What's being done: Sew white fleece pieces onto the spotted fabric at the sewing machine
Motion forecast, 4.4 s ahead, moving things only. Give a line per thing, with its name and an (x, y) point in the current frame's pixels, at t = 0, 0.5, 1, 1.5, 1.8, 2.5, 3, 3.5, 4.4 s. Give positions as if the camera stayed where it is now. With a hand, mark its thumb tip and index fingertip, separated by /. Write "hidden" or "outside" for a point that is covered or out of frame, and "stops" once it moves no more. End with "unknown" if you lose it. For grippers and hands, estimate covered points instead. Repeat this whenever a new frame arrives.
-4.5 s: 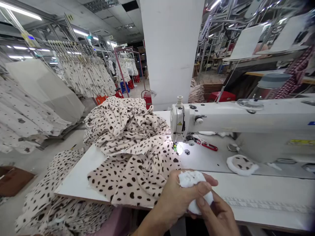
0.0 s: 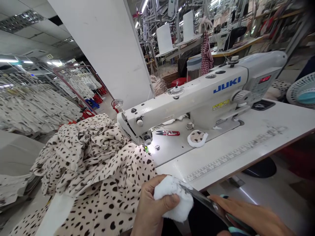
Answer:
white fleece ear piece with spotted centre: (174, 197) (181, 201) (184, 208) (184, 214) (188, 213) (185, 208) (170, 181) (172, 161) (134, 166)
large teal-handled scissors: hidden hidden (210, 204) (206, 205) (212, 208) (211, 206) (271, 130) (256, 120) hidden
beige spotted fabric garment: (98, 174) (98, 174) (98, 174) (98, 174) (98, 174) (98, 174) (98, 174) (98, 174) (106, 171)
left hand: (180, 192)/(177, 187) (189, 199)/(186, 195) (193, 207)/(185, 197) (191, 206)/(185, 200) (199, 206)/(192, 204) (194, 196)/(190, 205) (173, 176)/(164, 156) (174, 157)/(170, 158) (136, 158)/(133, 159)

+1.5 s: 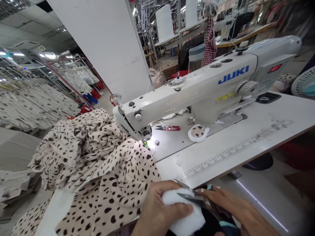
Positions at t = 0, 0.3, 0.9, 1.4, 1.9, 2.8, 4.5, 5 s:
white fleece ear piece with spotted centre: (185, 210) (189, 209) (186, 204) (170, 177) (172, 156) (133, 162) (136, 164) (137, 158)
large teal-handled scissors: (209, 204) (216, 207) (214, 204) (283, 123) (266, 112) hidden hidden hidden
beige spotted fabric garment: (98, 169) (98, 169) (98, 169) (98, 169) (98, 169) (96, 167) (105, 158) (103, 158)
left hand: (192, 203)/(185, 196) (200, 203)/(193, 200) (195, 192)/(190, 201) (173, 172)/(164, 152) (174, 153)/(170, 154) (135, 154)/(132, 154) (135, 169)/(139, 167) (136, 159)/(140, 159)
right hand: (210, 231)/(200, 195) (212, 230)/(204, 205) (207, 227)/(202, 206) (271, 129)/(273, 125) unknown

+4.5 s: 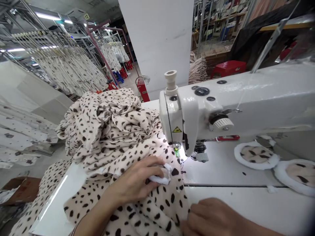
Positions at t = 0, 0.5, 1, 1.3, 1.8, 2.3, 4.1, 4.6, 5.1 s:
white fleece ear piece with spotted centre: (161, 174) (168, 172) (174, 170) (175, 171) (175, 170) (176, 172) (175, 171) (172, 165) (171, 161)
red thread snips: (224, 138) (224, 138) (224, 138) (224, 138) (224, 138) hidden hidden (202, 164) (195, 161)
beige spotted fabric garment: (125, 154) (123, 154) (121, 148) (118, 145) (119, 143) (118, 144) (116, 150) (120, 151) (120, 150)
left hand: (159, 182)/(164, 181) (166, 173)/(172, 176) (172, 176)/(177, 178) (172, 177)/(181, 180) (170, 175)/(178, 178) (171, 176)/(178, 179) (175, 180)/(183, 174) (176, 172)/(182, 169) (173, 169)/(180, 165)
right hand: (187, 215)/(183, 217) (177, 218)/(174, 217) (176, 206)/(176, 213) (177, 204)/(175, 210) (178, 202)/(177, 210) (179, 201)/(177, 212) (216, 150)/(213, 149) (205, 163)/(206, 166) (198, 160)/(204, 170)

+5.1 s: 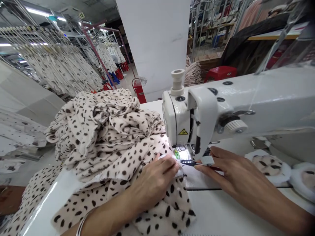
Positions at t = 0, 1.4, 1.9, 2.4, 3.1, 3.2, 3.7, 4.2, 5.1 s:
white fleece ear piece with spotted centre: (172, 164) (170, 160) (170, 158) (169, 158) (168, 155) (168, 154) (166, 153) (165, 149) (138, 195)
red thread snips: (198, 164) (206, 162) (199, 163) (206, 162) (202, 158) (212, 152) hidden hidden (223, 144)
beige spotted fabric garment: (118, 154) (118, 154) (118, 152) (119, 154) (117, 157) (118, 156) (118, 156) (112, 157) (98, 181)
left hand: (175, 173)/(181, 168) (178, 167)/(181, 163) (171, 168)/(181, 165) (171, 166)/(180, 165) (172, 159)/(175, 163) (171, 158)/(174, 162) (171, 158)/(171, 162) (166, 157)/(175, 159) (153, 195)/(155, 191)
right hand: (201, 163)/(206, 173) (201, 160)/(209, 169) (196, 157)/(208, 169) (199, 158)/(209, 168) (202, 154)/(204, 157) (209, 148)/(207, 149) (214, 146)/(206, 145) (209, 144)/(203, 140) (204, 158)/(208, 166)

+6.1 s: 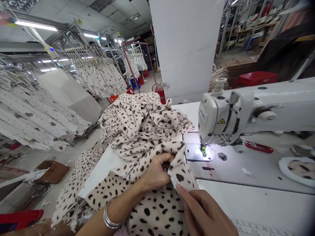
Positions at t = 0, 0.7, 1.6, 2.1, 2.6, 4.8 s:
white fleece ear piece with spotted centre: (172, 175) (169, 162) (172, 138) (172, 138) (181, 144) (176, 142)
white fleece ear piece with spotted centre: (300, 170) (300, 170) (300, 170) (300, 170) (300, 170) (254, 163)
beige spotted fabric garment: (145, 154) (153, 160) (156, 154) (159, 152) (159, 151) (159, 144)
left hand: (181, 176)/(170, 171) (161, 153)/(166, 155) (177, 165)/(186, 159) (175, 156)/(181, 149) (205, 179)/(202, 162) (206, 183)/(223, 185)
right hand: (190, 206)/(177, 184) (214, 192)/(200, 180) unknown

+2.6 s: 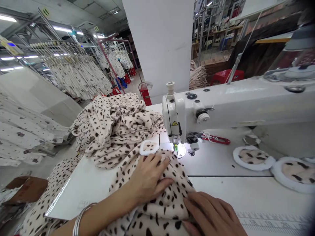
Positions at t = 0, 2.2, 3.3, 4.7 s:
white fleece ear piece with spotted centre: (253, 157) (211, 156) (168, 171) (169, 170)
beige spotted fabric garment: (130, 156) (129, 150) (131, 140) (126, 139)
left hand: (172, 178)/(172, 161) (173, 182)/(186, 181) (171, 166)/(164, 170) (170, 167)/(170, 160)
right hand: (187, 217)/(185, 201) (212, 149)/(216, 145) (190, 192)/(182, 192) (181, 173)/(176, 171)

